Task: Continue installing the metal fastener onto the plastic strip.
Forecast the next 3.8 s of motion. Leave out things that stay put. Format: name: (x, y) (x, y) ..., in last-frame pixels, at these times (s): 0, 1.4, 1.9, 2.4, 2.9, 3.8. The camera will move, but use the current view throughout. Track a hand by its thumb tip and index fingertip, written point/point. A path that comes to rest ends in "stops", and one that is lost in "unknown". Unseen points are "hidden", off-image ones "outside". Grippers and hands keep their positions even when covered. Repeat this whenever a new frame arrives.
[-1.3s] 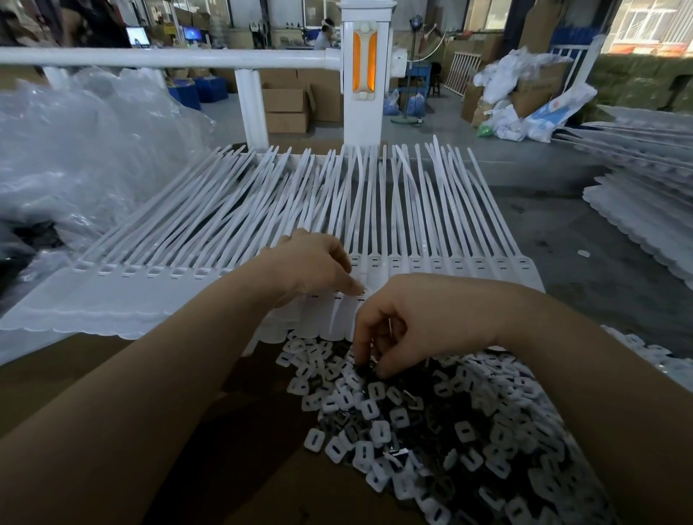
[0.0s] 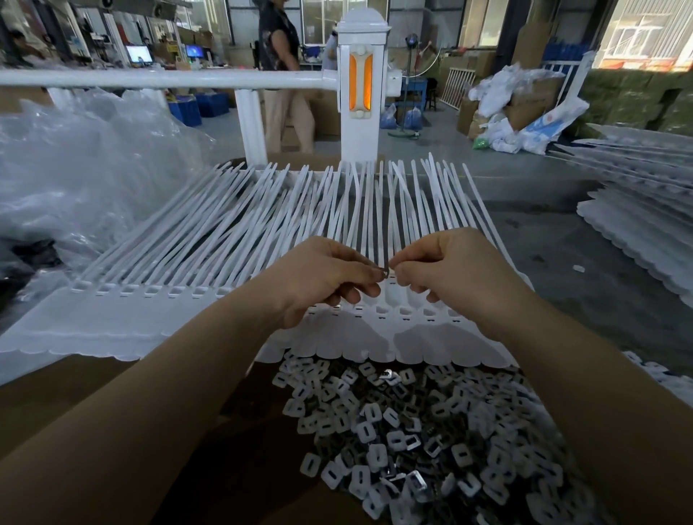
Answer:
small metal fastener: (386, 271) (388, 288) (380, 292) (382, 282) (385, 281) (392, 301)
left hand: (377, 277)/(378, 280) (381, 294)/(381, 296) (376, 294)/(379, 301) (379, 276)/(381, 295) (382, 278)/(380, 285) (392, 294)/(386, 303)
right hand: (394, 269)/(389, 266) (388, 285)/(385, 291) (376, 298)/(379, 285) (386, 285)/(385, 283) (385, 278)/(384, 281) (388, 286)/(388, 295)

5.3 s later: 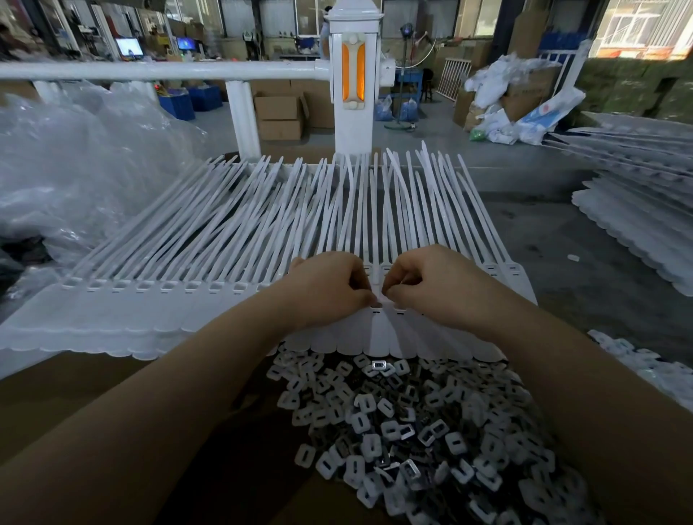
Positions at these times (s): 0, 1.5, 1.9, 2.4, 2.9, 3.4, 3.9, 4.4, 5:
small metal fastener: hidden (385, 283) (401, 295) (399, 306) hidden hidden hidden (401, 308) (401, 308)
white plastic slotted cap: hidden hidden hidden hidden hidden (344, 371) (342, 362) (382, 270) (371, 284)
left hand: (380, 293)/(368, 291) (376, 284)/(378, 285) (380, 304)/(381, 296) (381, 307)/(379, 299) (363, 273)/(371, 267) (364, 276)/(370, 272) (365, 278)/(368, 275) (375, 271)/(374, 273) (377, 288)/(372, 291)
right hand: (382, 287)/(376, 289) (385, 282)/(381, 282) (399, 285)/(400, 293) (396, 299)/(397, 301) (368, 321)/(367, 314) (336, 372)/(319, 363) (338, 350)/(335, 357) (389, 271)/(386, 274) (393, 273)/(390, 278)

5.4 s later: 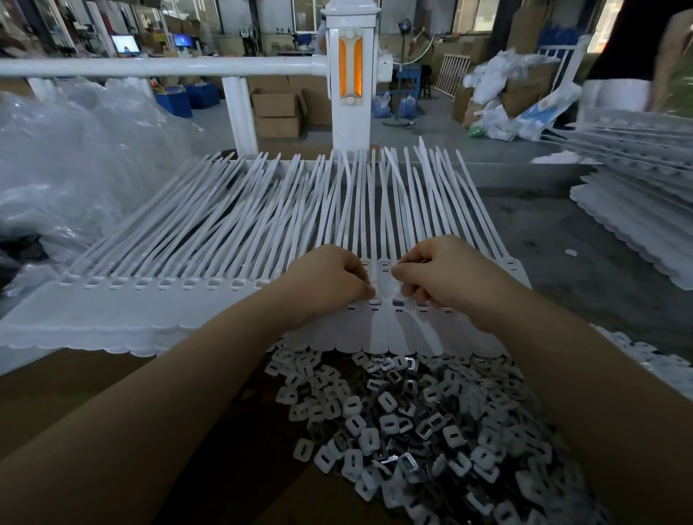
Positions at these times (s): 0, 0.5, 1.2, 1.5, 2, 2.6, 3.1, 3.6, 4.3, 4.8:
white plastic slotted cap: hidden hidden hidden hidden hidden hidden (350, 395) (395, 288) (395, 300) (403, 301)
left hand: (374, 289)/(370, 291) (379, 289)/(371, 296) (380, 285)/(376, 294) (379, 286)/(374, 295) (383, 299)/(373, 300) (362, 295)/(368, 293) (366, 295)/(367, 296) (373, 290)/(368, 293) (374, 291)/(371, 292) (371, 295)/(407, 290)
right hand: (391, 267)/(393, 274) (391, 272)/(389, 275) (388, 270)/(389, 277) (389, 271)/(390, 278) (387, 273)/(389, 281) (347, 370)/(335, 369) (343, 385)/(323, 388) (394, 282)/(381, 280) (393, 295)/(390, 294) (411, 282)/(401, 285)

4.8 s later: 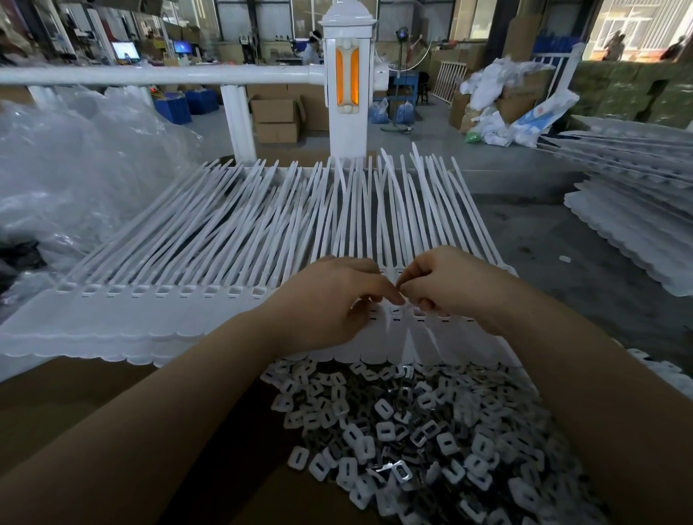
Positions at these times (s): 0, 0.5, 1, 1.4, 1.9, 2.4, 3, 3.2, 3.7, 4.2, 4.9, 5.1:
small metal fastener: hidden hidden hidden hidden hidden (415, 378) (391, 305) (387, 307) (386, 299) (387, 292) (395, 291) (412, 300)
left hand: (366, 303)/(401, 298) (380, 311)/(409, 307) (369, 313)/(400, 309) (380, 310)/(403, 310) (404, 401)/(419, 390) (411, 386)/(414, 380) (381, 314)/(390, 309) (378, 319)/(387, 307) (378, 326)/(383, 316) (389, 294)/(384, 303) (391, 310)/(385, 296) (387, 327)/(383, 294)
right hand: (406, 290)/(395, 293) (404, 289)/(395, 295) (403, 288)/(395, 296) (403, 290)/(394, 297) (403, 289)/(397, 296) (404, 289)/(396, 295) (388, 299)/(391, 309) (385, 311)/(387, 314) (388, 303)/(391, 306) (387, 304)/(388, 291) (392, 282)/(395, 290) (412, 295)/(419, 301)

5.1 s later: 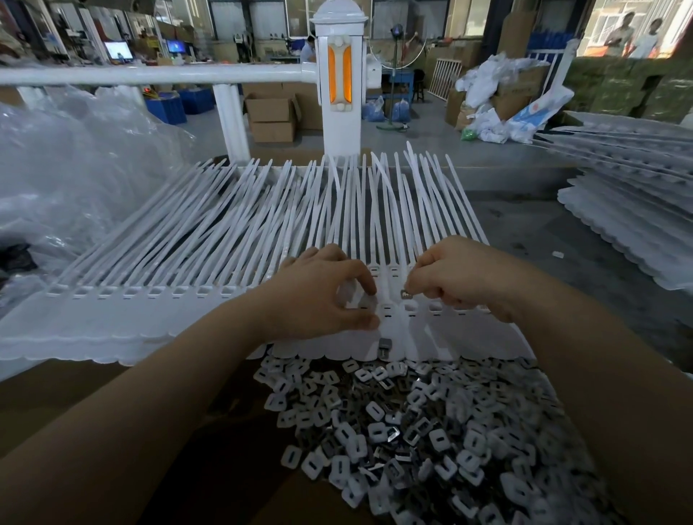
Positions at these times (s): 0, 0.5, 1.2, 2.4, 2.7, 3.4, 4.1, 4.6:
white plastic slotted cap: hidden hidden hidden (414, 346) (388, 278) (403, 289) (407, 306) (406, 308)
left hand: (381, 322)/(377, 290) (376, 322)/(371, 287) (378, 320)/(372, 289) (420, 339)/(426, 330) (385, 292)/(384, 278) (396, 316)/(391, 298) (395, 316)/(393, 304) (397, 314)/(416, 294)
right hand: (406, 290)/(413, 296) (403, 300)/(411, 306) (409, 296)/(415, 304) (404, 292)/(407, 294) (390, 275)/(391, 279) (399, 288)/(406, 301) (401, 298)/(405, 302) (417, 286)/(415, 296)

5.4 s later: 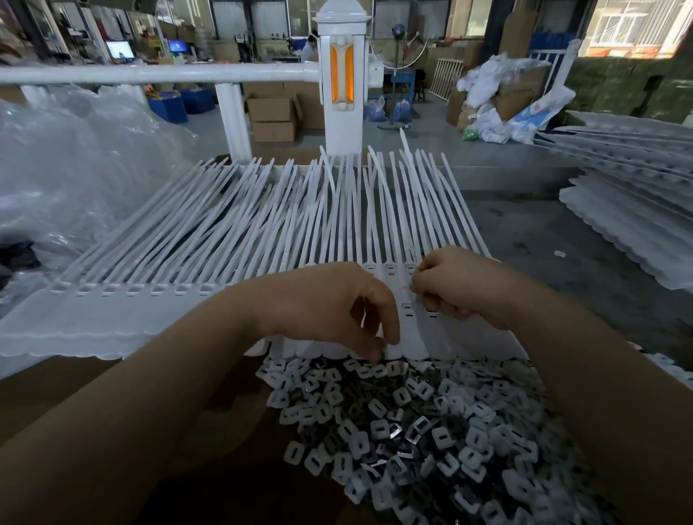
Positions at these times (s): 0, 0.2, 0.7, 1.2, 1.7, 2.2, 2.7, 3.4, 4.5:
small metal fastener: (380, 345) (382, 361) hidden hidden hidden hidden hidden hidden hidden
small metal fastener: hidden hidden hidden hidden hidden hidden (434, 374) (388, 282) (388, 287)
left hand: (384, 355)/(402, 342) (379, 364)/(392, 357) (383, 361)/(386, 354) (401, 414)/(410, 387) (390, 365)/(399, 364) unknown
right hand: (415, 285)/(413, 296) (416, 286)/(413, 298) (415, 287)/(413, 295) (415, 286)/(414, 292) (408, 287)/(409, 291) (412, 290)/(410, 294) (412, 291)/(409, 293) (388, 278)/(386, 284) (387, 283)/(388, 286)

